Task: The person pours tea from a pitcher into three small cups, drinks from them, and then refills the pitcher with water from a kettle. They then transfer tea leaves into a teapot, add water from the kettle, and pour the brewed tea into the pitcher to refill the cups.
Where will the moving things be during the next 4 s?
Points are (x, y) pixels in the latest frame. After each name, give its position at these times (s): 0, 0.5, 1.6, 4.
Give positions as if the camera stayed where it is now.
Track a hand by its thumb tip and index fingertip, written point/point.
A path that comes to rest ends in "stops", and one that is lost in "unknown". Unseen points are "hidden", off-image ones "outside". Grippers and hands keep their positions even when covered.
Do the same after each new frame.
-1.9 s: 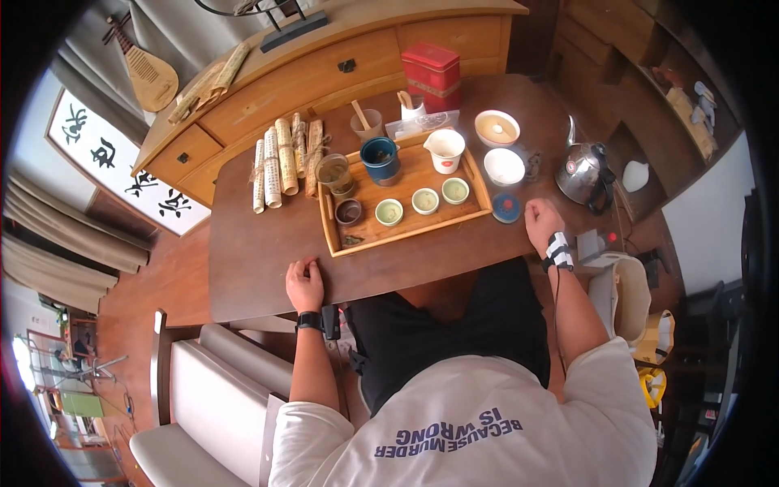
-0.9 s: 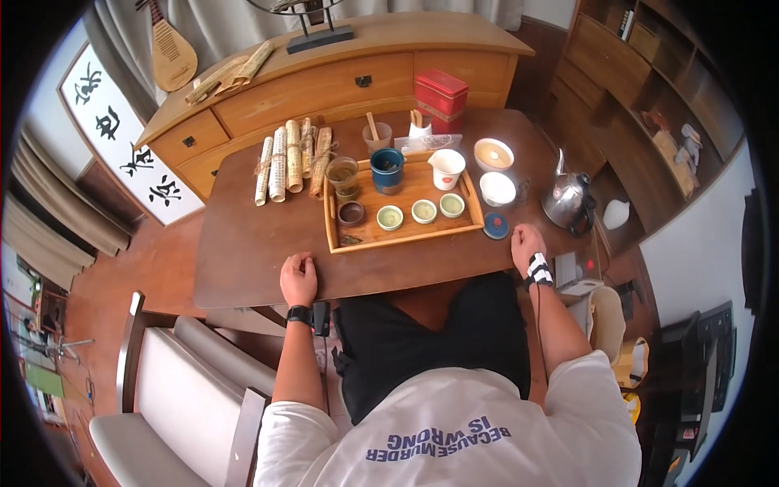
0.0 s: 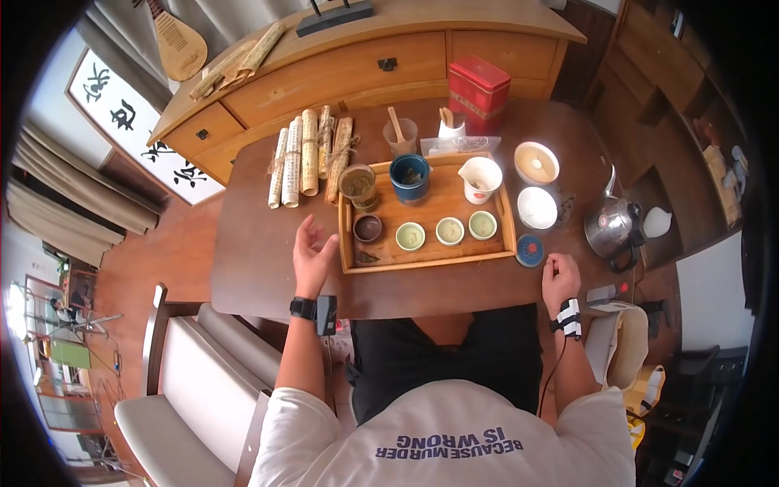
clear glass cup with tea leaves: (358, 186) (357, 182) (384, 160) (398, 166)
left hand: (334, 237)/(309, 216) (374, 195)/(342, 170) (395, 177)/(371, 140) (388, 177)/(393, 142)

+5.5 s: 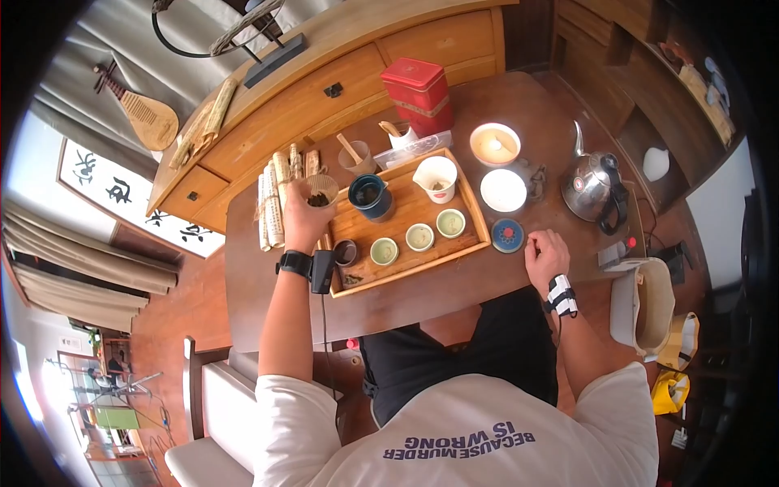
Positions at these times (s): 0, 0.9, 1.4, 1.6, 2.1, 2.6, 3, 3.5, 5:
clear glass cup with tea leaves: (319, 194) (323, 219) stops
blue ceramic brewing cup: (370, 197) (370, 197) (370, 197) (370, 197) (370, 197) (370, 197) (370, 197) (369, 195) (410, 169)
left hand: (334, 206)/(306, 182) (305, 261)/(280, 244) (317, 289)/(310, 280) (317, 290)/(312, 282) (318, 293)/(313, 284) (320, 291)/(314, 281) (308, 263)/(298, 252) (388, 214)/(349, 194) (416, 187)/(400, 148)

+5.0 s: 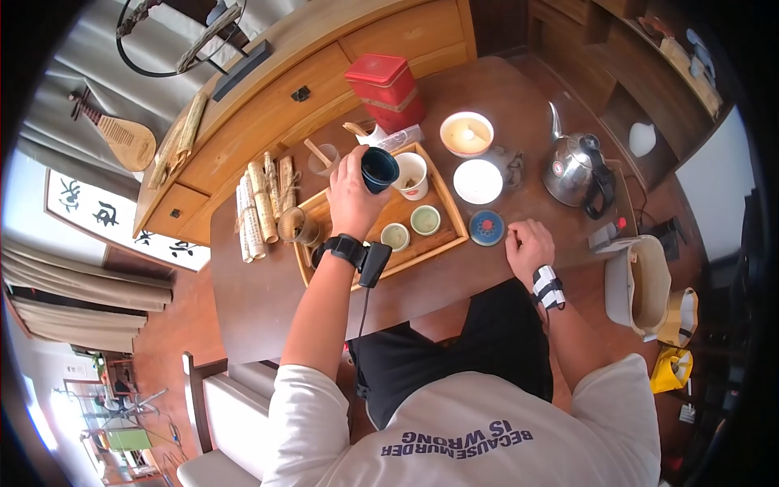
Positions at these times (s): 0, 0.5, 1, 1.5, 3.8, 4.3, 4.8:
blue ceramic brewing cup: (377, 169) (386, 169) (391, 167) stops
left hand: (384, 187)/(363, 149) (382, 189)/(380, 147) (381, 187)/(388, 145) (378, 185)/(386, 143) (384, 168)/(405, 141) stops

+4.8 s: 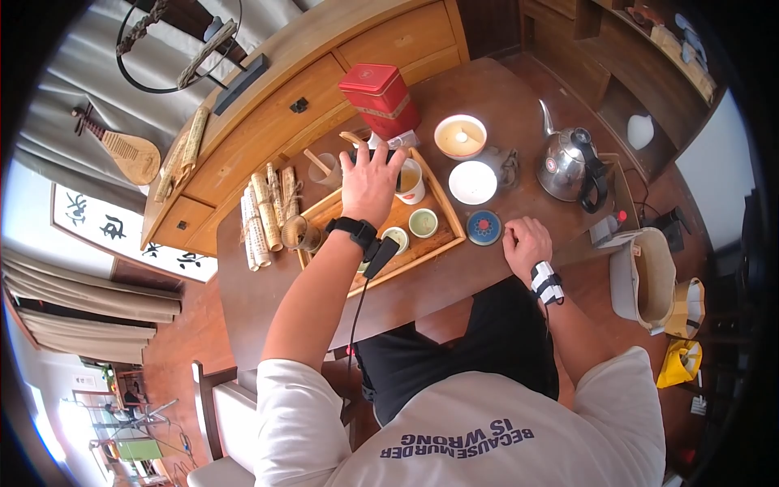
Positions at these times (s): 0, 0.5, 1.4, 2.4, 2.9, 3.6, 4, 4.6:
blue ceramic brewing cup: (391, 172) (390, 172) (390, 172) (387, 172) (358, 169) (348, 196) (351, 197) (350, 202)
left hand: (380, 173)/(398, 149) (378, 175)/(394, 150) (377, 177)/(394, 151) (374, 177)/(391, 150) (365, 185)/(346, 151) (369, 203)/(330, 185) (371, 206)/(331, 184) (355, 241)/(334, 223)

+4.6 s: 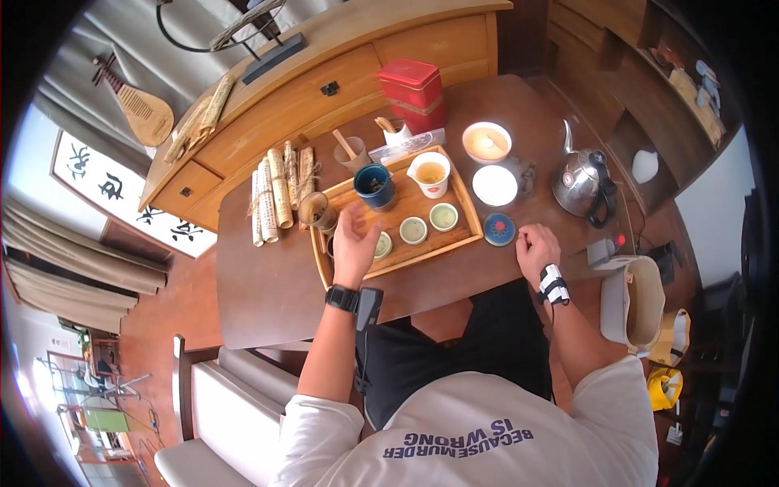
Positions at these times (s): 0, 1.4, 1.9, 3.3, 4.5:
small pale green teacup: (443, 217) (443, 217) (443, 217) (443, 216) (506, 182)
left hand: (378, 224)/(358, 204) (311, 299)/(313, 296) (314, 297)/(315, 295) stops
right hand: (523, 235)/(524, 233) (523, 268)/(523, 257) (509, 255)/(510, 241) (440, 232)/(444, 197) (502, 195)/(508, 162)

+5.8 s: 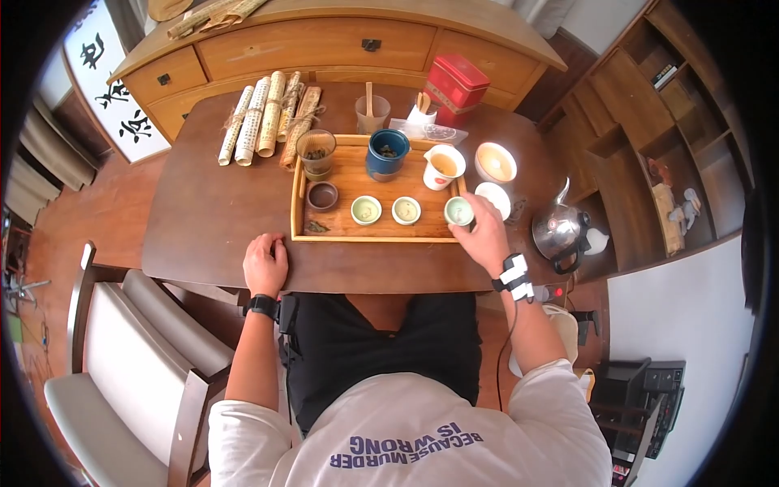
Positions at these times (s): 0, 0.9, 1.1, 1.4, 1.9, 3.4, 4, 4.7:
small pale green teacup: (405, 211) (405, 211) (405, 211) (406, 211) (416, 214) (508, 209) (508, 206) (510, 199)
right hand: (456, 225)/(464, 194) (409, 230)/(417, 193) (404, 229)/(412, 194) (403, 226)/(411, 194) (413, 228)/(422, 195) (501, 218)/(520, 195) (504, 216)/(521, 190) (516, 207)/(512, 182)

